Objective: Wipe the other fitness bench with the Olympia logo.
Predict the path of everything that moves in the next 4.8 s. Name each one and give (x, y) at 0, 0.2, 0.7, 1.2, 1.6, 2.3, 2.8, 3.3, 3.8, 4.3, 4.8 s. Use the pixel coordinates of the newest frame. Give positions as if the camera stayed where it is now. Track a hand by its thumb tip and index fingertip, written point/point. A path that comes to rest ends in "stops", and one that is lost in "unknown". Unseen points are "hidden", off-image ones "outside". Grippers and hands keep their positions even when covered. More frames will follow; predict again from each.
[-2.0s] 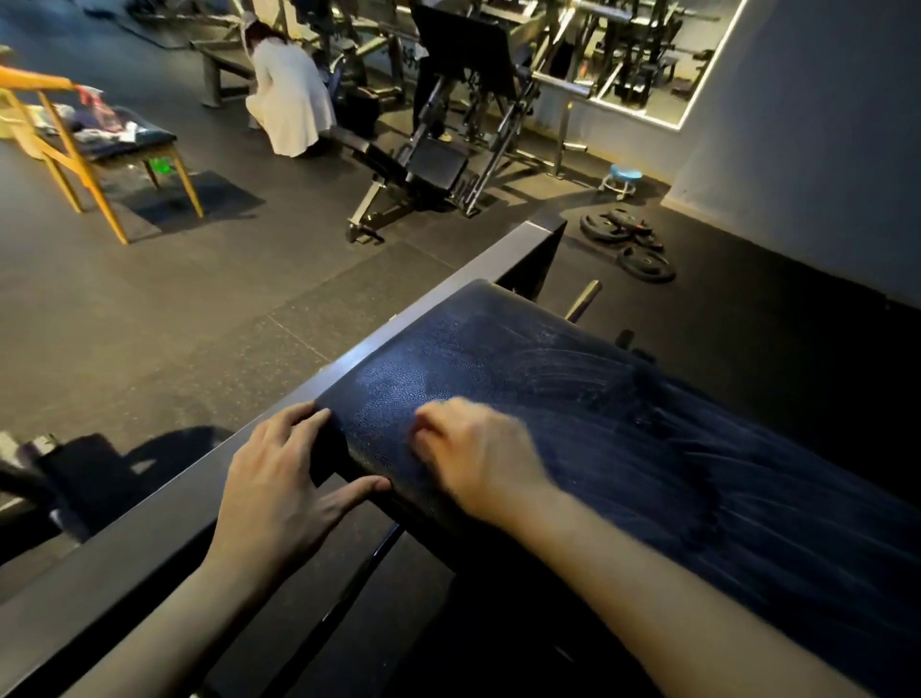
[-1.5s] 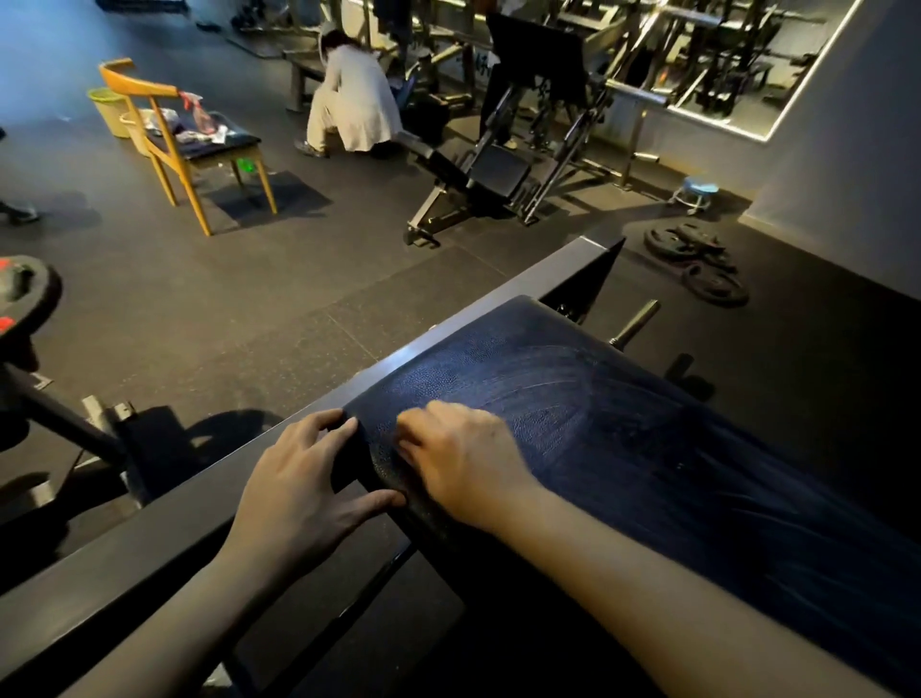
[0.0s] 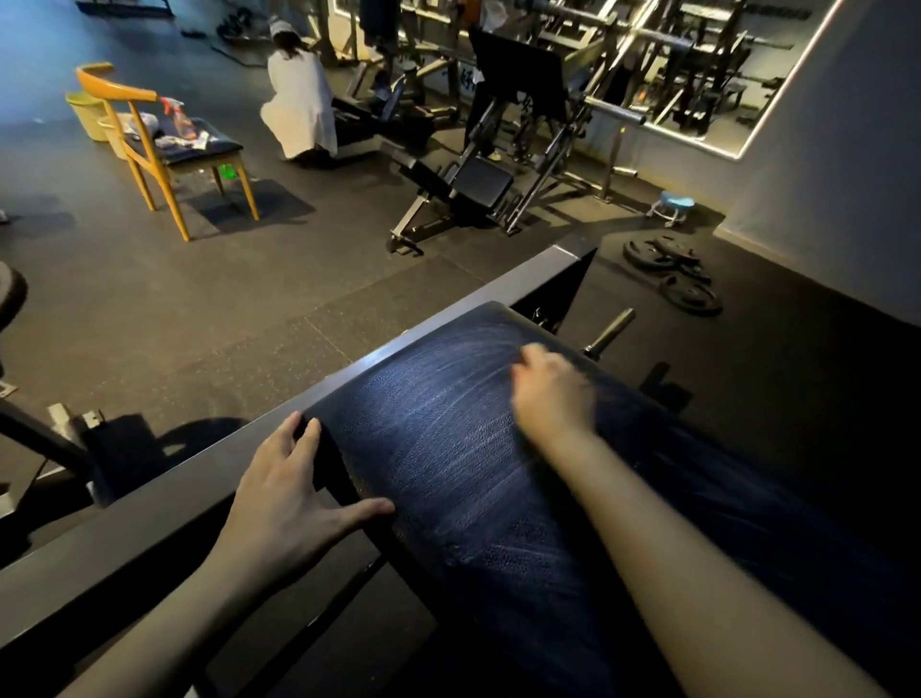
small maroon cloth: (515, 374) (465, 384) (383, 382) (505, 314) (405, 339) (312, 437) (354, 366) (512, 324) (474, 385) (535, 346) (578, 347)
left hand: (391, 507)/(314, 411) (397, 463)/(325, 398) (368, 444)/(325, 402) (368, 450)/(325, 419) (368, 451)/(328, 416) (311, 463)/(318, 406) (298, 451)/(300, 403) (351, 423)/(342, 397) (366, 412)/(365, 387) (376, 414)/(365, 391) (375, 406)/(366, 390)
right hand: (519, 366)/(524, 366) (466, 382)/(470, 378) (387, 376)/(393, 375) (491, 341)/(505, 324) (429, 348)/(417, 338) (356, 456)/(331, 450) (360, 370)/(374, 359) (539, 326)/(538, 322) (498, 389)/(492, 386) (527, 348)/(544, 342) (582, 352)/(593, 346)

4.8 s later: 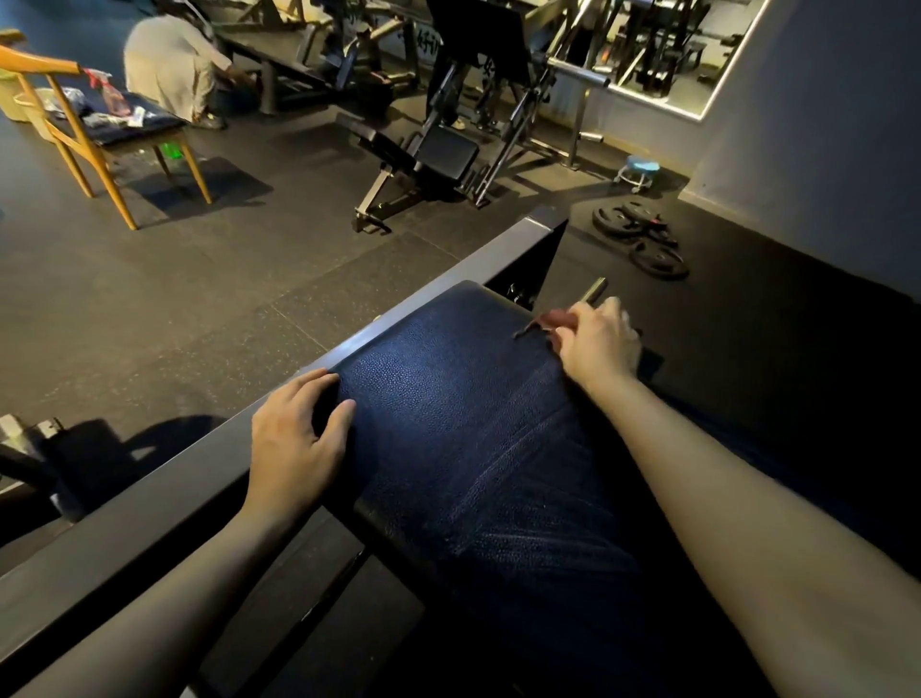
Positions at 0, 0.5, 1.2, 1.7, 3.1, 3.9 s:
small maroon cloth: (557, 324) (545, 411) (606, 358) (654, 425) (546, 578) outside
left hand: (351, 401)/(340, 384) (397, 428)/(384, 397) (392, 426)/(385, 403) (472, 447)/(463, 411) (527, 485)/(520, 450) (541, 508)/(531, 467)
right hand: (561, 329)/(571, 321) (562, 423)/(564, 410) (613, 362)/(622, 355) (672, 434)/(665, 418) (557, 598)/(565, 576) outside

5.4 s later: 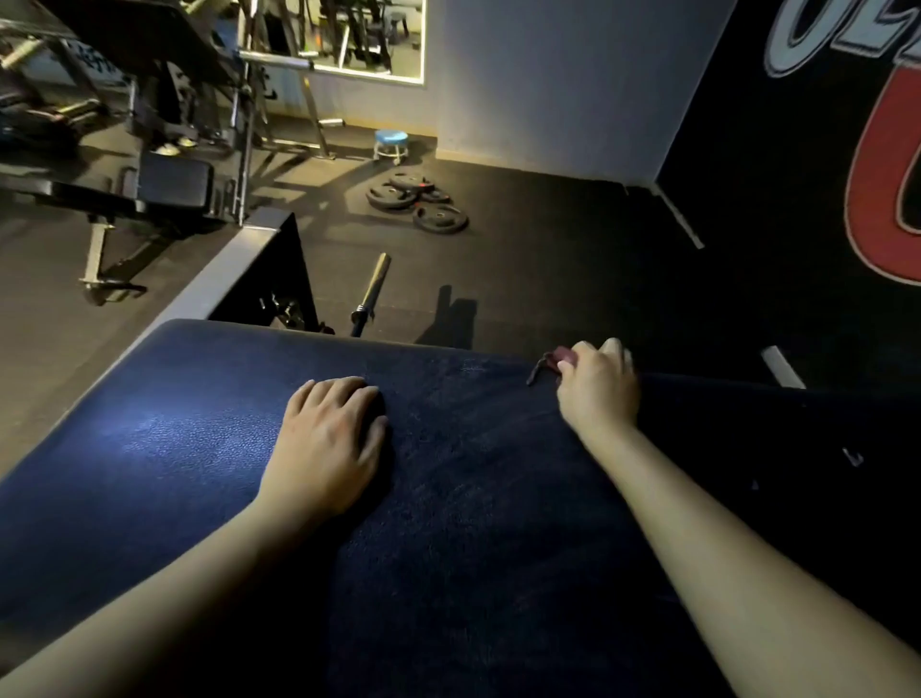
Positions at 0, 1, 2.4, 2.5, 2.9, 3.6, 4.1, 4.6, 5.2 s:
small maroon cloth: (558, 360) (566, 379) (520, 507) (494, 529) (506, 478) (439, 410) (453, 358) (491, 371) (516, 377)
left hand: (382, 418)/(377, 405) (365, 412)/(361, 394) (490, 477)/(474, 465) (479, 468)/(466, 458) (460, 449)/(447, 437) (353, 468)/(348, 463) (288, 505)/(281, 497) (407, 472)/(392, 450) (421, 477)/(390, 455)
right hand: (568, 362)/(575, 360) (578, 388)/(582, 386) (547, 478)/(501, 465) (533, 485)/(507, 471) (545, 419)/(553, 427) (437, 421)/(457, 376) (465, 371)/(480, 347) (508, 383)/(509, 355) (538, 377)/(538, 362)

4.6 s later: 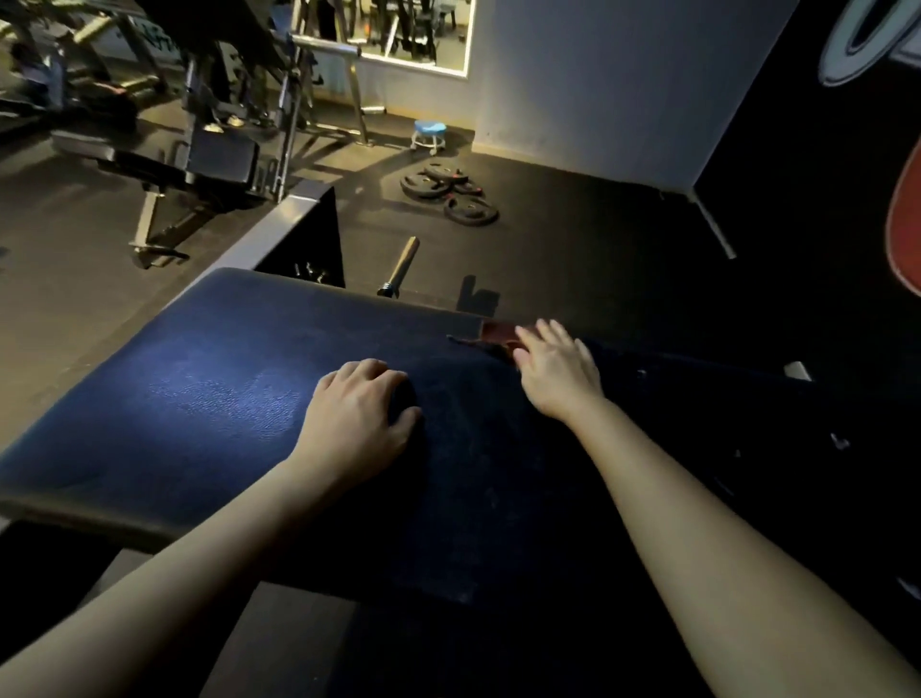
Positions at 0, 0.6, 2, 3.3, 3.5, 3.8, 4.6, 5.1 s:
small maroon cloth: (502, 335) (524, 343) (326, 462) (227, 499) (371, 546) (622, 566) (849, 643) outside
left hand: (419, 409)/(406, 392) (431, 413)/(405, 396) (248, 553)/(251, 537) (168, 604)/(182, 569) (243, 588)/(256, 543) (429, 611)/(439, 558) (847, 682)/(772, 573) (840, 617)/(829, 593)
right hand: (517, 346)/(520, 323) (545, 343)/(547, 332) (299, 524)/(287, 484) (244, 517)/(232, 475) (390, 576)/(378, 522) (649, 614)/(647, 565) (900, 623)/(855, 570) outside

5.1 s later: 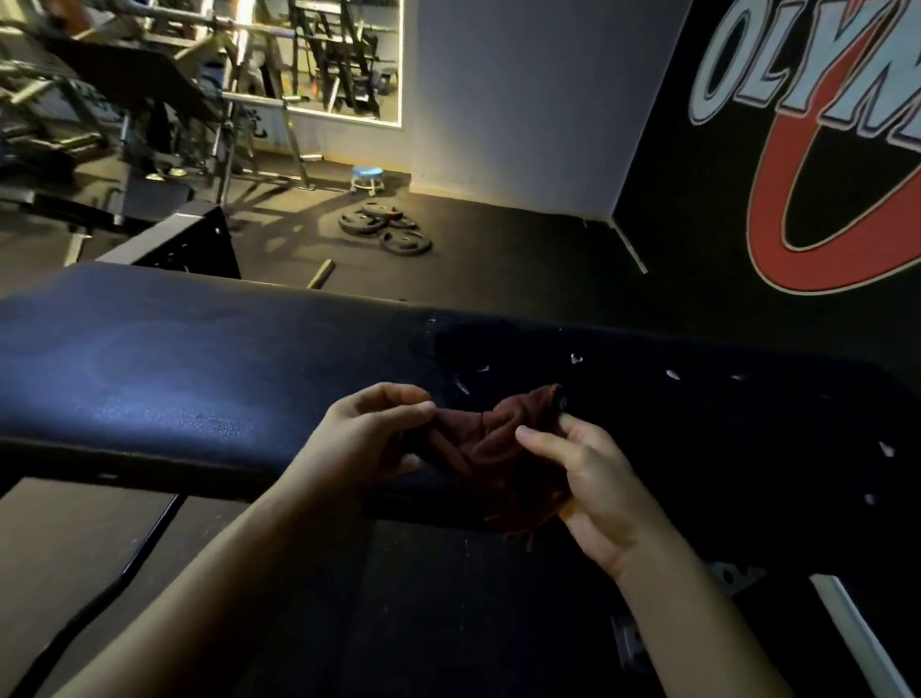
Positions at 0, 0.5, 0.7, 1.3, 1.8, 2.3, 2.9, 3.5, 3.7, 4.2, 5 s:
small maroon cloth: (497, 453) (459, 426) (403, 393) (438, 352) (453, 365) (463, 369) (484, 365) (541, 358) (524, 359) (513, 360) (424, 415)
left hand: (428, 411)/(432, 402) (416, 339)/(402, 356) (414, 314)/(406, 330) (386, 343)/(392, 303) (416, 351)/(428, 301) (439, 313)/(435, 323) (495, 397)/(512, 377) (449, 409)/(437, 400) (389, 401)/(367, 393) (366, 407)/(360, 403) (370, 405)/(363, 399)
right hand: (521, 432)/(505, 421) (513, 439)/(488, 434) (478, 415)/(494, 362) (444, 289)/(440, 291) (468, 355)/(471, 296) (483, 339)/(488, 344) (499, 356)/(481, 370) (547, 324)/(538, 320) (523, 329)/(531, 332) (514, 344)/(521, 346) (428, 420)/(432, 419)

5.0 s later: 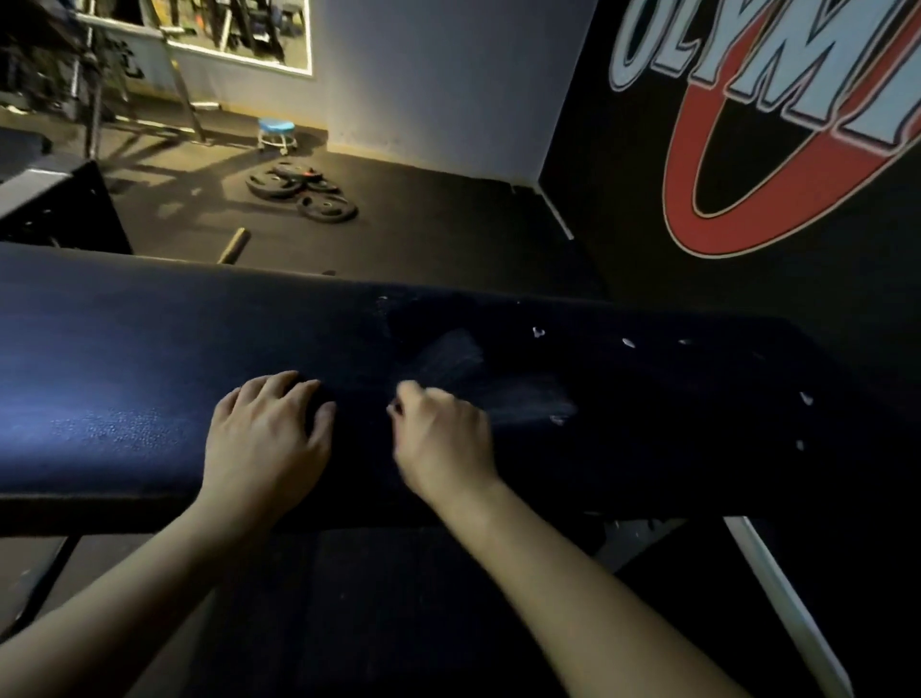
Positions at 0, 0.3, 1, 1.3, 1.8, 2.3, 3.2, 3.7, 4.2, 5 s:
left hand: (330, 404)/(317, 395) (356, 405)/(327, 399) (356, 387)/(345, 371) (359, 338)/(344, 328) (348, 321)/(348, 316) (348, 320)/(347, 314) (333, 323)/(331, 322) (334, 320)/(333, 324) (329, 319)/(337, 326) (336, 418)/(325, 377)
right hand: (400, 414)/(403, 412) (584, 382)/(582, 379) (467, 313)/(471, 314) (555, 320)/(559, 323) (526, 309)/(529, 312) (470, 302)/(477, 304) (375, 279)/(380, 278) (412, 283)/(419, 286) (527, 307)/(533, 312) (418, 427)/(421, 423)

